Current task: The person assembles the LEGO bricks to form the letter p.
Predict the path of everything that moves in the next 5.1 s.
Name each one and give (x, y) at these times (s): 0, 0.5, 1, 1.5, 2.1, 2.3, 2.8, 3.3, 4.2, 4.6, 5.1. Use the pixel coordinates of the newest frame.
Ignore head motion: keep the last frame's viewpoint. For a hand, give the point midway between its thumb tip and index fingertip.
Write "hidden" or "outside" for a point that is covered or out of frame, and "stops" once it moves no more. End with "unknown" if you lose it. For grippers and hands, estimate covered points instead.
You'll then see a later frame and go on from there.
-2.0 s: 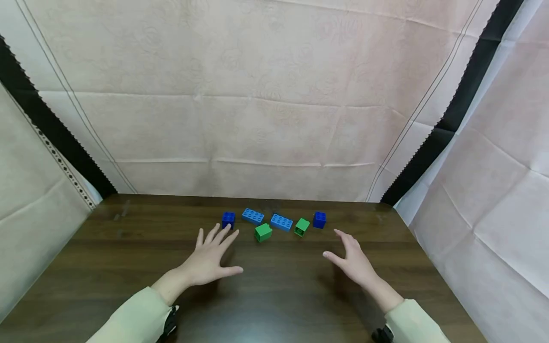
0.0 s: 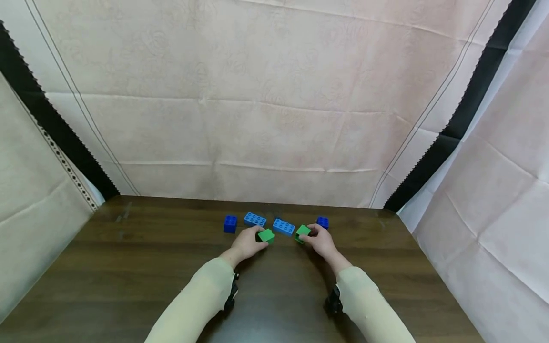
green square brick: (267, 236) (266, 241) (266, 245) (265, 248) (265, 247) (264, 248) (264, 249) (264, 254) (265, 260) (265, 261) (269, 266)
green square brick: (303, 233) (303, 237) (301, 242) (303, 243) (304, 243) (303, 243) (304, 243) (307, 243) (308, 243) (305, 242) (299, 244)
left hand: (265, 237) (263, 242) (263, 246) (262, 250) (264, 250) (264, 250) (263, 250) (262, 255) (262, 262) (263, 263) (267, 268)
right hand: (302, 231) (302, 235) (299, 235) (302, 237) (303, 242) (303, 242) (305, 241) (307, 242) (309, 243) (307, 243) (300, 243)

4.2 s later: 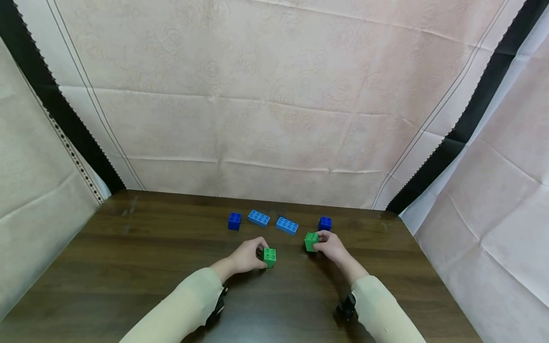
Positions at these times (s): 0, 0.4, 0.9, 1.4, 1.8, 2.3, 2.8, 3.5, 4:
green square brick: (269, 257) (270, 258) (273, 263) (274, 264) (274, 268) (273, 270) stops
green square brick: (311, 242) (309, 241) (303, 242) (296, 244) (291, 247) (282, 255) (278, 258) stops
left hand: (266, 259) (267, 260) (271, 265) stops
right hand: (312, 242) (310, 241) (303, 242) (295, 244) (289, 247) (280, 255) (276, 260) (274, 259) (272, 260)

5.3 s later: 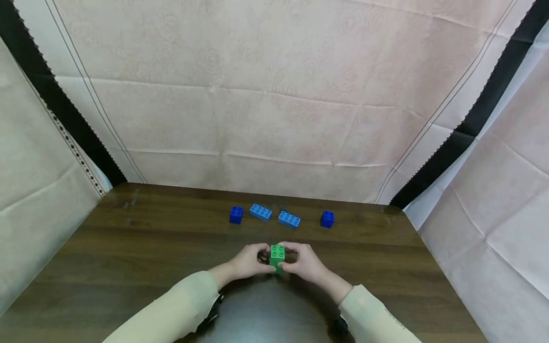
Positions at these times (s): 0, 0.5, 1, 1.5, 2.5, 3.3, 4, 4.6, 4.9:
light blue long brick: (289, 219) (289, 219) (289, 219) (288, 219) (292, 222) (297, 227) (289, 234) (287, 240) (286, 246)
right hand: (274, 257) (282, 254) (295, 222) (290, 219) (294, 225) (298, 228) (290, 233) (287, 239) (286, 244)

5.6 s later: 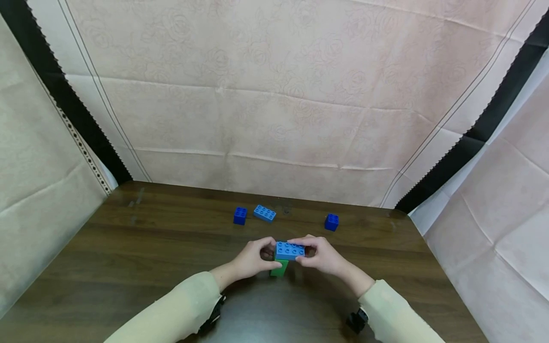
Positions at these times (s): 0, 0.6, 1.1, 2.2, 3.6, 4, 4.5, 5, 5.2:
right hand: (290, 251) (288, 252) (288, 252) (288, 251) (332, 214) (329, 217) (329, 220) stops

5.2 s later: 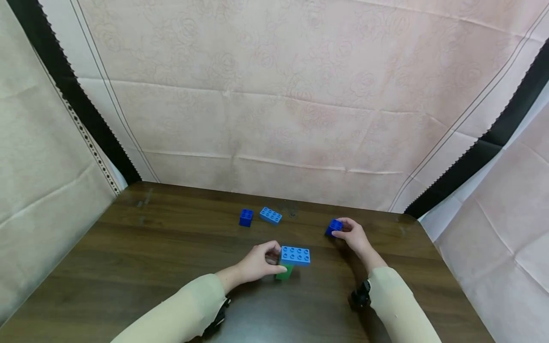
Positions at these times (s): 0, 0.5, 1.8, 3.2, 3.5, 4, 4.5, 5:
dark blue square brick: (334, 229) (327, 228) (299, 234) (290, 247) stops
right hand: (332, 225) (326, 225) (299, 231) (288, 245) stops

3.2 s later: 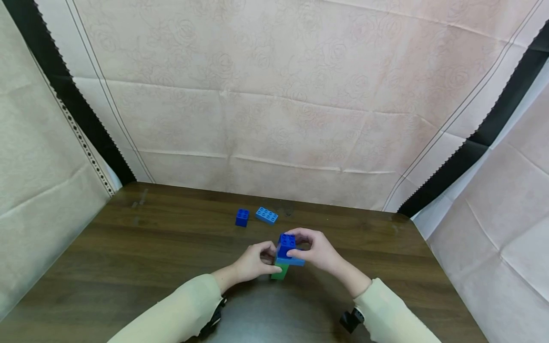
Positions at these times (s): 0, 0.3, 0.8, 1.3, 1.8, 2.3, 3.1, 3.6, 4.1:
green square brick: (277, 276) (277, 276) (277, 276) (278, 277) (277, 276) (277, 277) (273, 279) (268, 279) (258, 277)
green square brick: (284, 269) (283, 268) (283, 269) (284, 268) (284, 268) (283, 269) (278, 271) (273, 271) (262, 269)
light blue long brick: (291, 260) (290, 261) (290, 261) (291, 262) (291, 262) (290, 263) (284, 265) (281, 260) (270, 256)
dark blue square brick: (287, 245) (286, 246) (286, 246) (286, 246) (286, 248) (286, 247) (280, 250) (273, 250) (262, 247)
left hand: (278, 263) (278, 263) (278, 263) (277, 263) (278, 263) (278, 263) (272, 265) (267, 266) (257, 263)
right hand: (284, 243) (285, 244) (283, 244) (282, 245) (283, 246) (282, 246) (277, 248) (279, 239) (275, 216)

